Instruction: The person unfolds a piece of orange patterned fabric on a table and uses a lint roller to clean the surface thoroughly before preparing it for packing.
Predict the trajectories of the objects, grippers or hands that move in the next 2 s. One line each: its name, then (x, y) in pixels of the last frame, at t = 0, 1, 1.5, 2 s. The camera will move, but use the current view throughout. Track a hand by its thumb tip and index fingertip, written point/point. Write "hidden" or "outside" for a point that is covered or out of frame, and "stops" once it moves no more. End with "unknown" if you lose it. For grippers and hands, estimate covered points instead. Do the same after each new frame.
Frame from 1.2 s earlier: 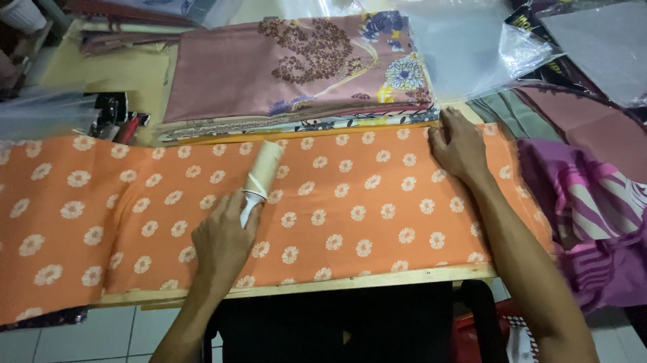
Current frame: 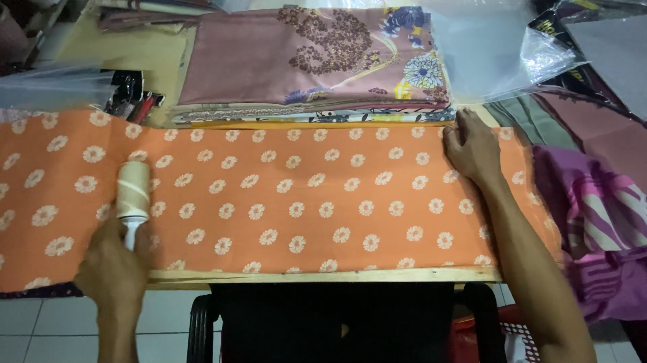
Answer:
lint roller with white handle: (132, 202) (155, 228) (356, 232) (171, 214)
left hand: (147, 225)/(132, 237) (169, 260)/(150, 268) (352, 265)/(336, 254) (187, 243)/(159, 231)

